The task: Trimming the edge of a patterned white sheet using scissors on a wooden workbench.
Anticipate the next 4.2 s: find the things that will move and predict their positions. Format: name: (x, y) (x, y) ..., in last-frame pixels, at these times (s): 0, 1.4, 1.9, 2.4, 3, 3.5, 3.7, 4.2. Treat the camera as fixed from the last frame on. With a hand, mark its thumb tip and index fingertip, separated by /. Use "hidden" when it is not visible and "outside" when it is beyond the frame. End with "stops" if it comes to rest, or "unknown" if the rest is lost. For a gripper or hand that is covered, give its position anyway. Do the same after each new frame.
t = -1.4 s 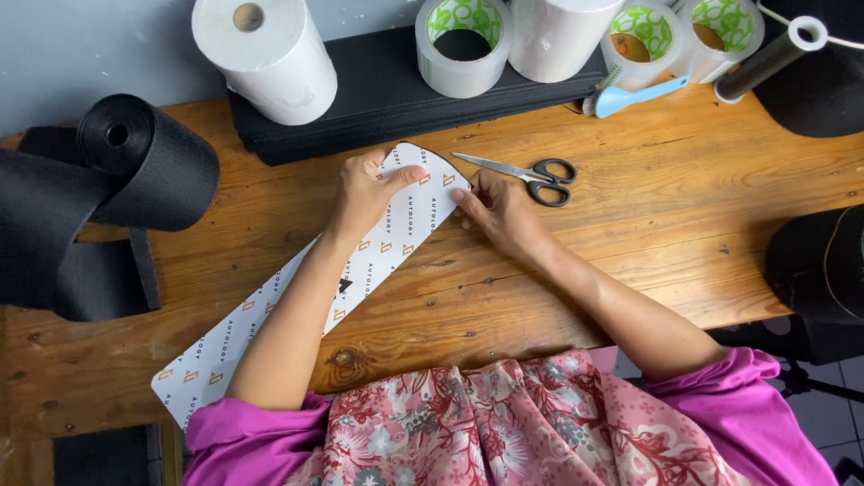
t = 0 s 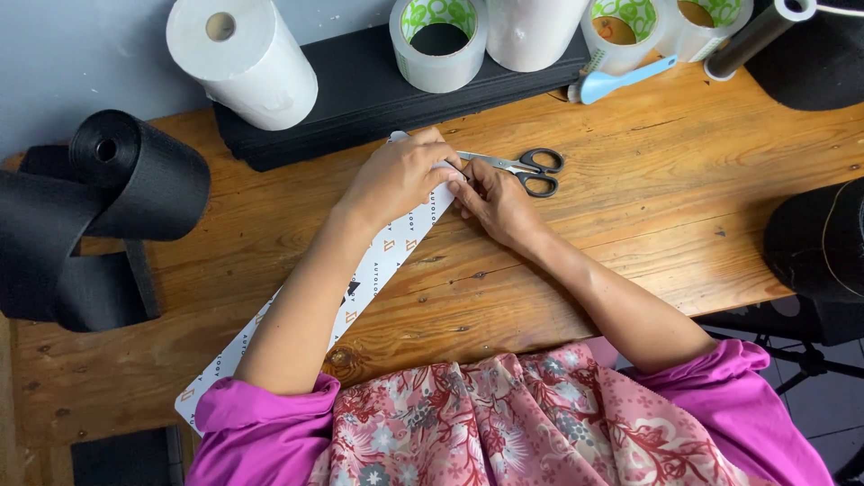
black-handled scissors: (516, 166) (516, 166) (513, 164) (537, 174) (543, 186) (515, 171) (512, 171) (503, 198)
left hand: (454, 169)/(456, 164) (457, 181)/(452, 175) (461, 188)/(456, 181) (461, 190)/(461, 181) (466, 192)/(468, 182) (470, 192)/(471, 183) (470, 191)/(471, 182) (459, 183)/(461, 174)
right hand: (455, 188)/(463, 195) (469, 191)/(472, 179) (537, 180)/(537, 155) (564, 205)/(579, 183) (497, 232)/(505, 208) (471, 211)/(484, 185) (473, 208)/(485, 186) (492, 229)/(493, 224)

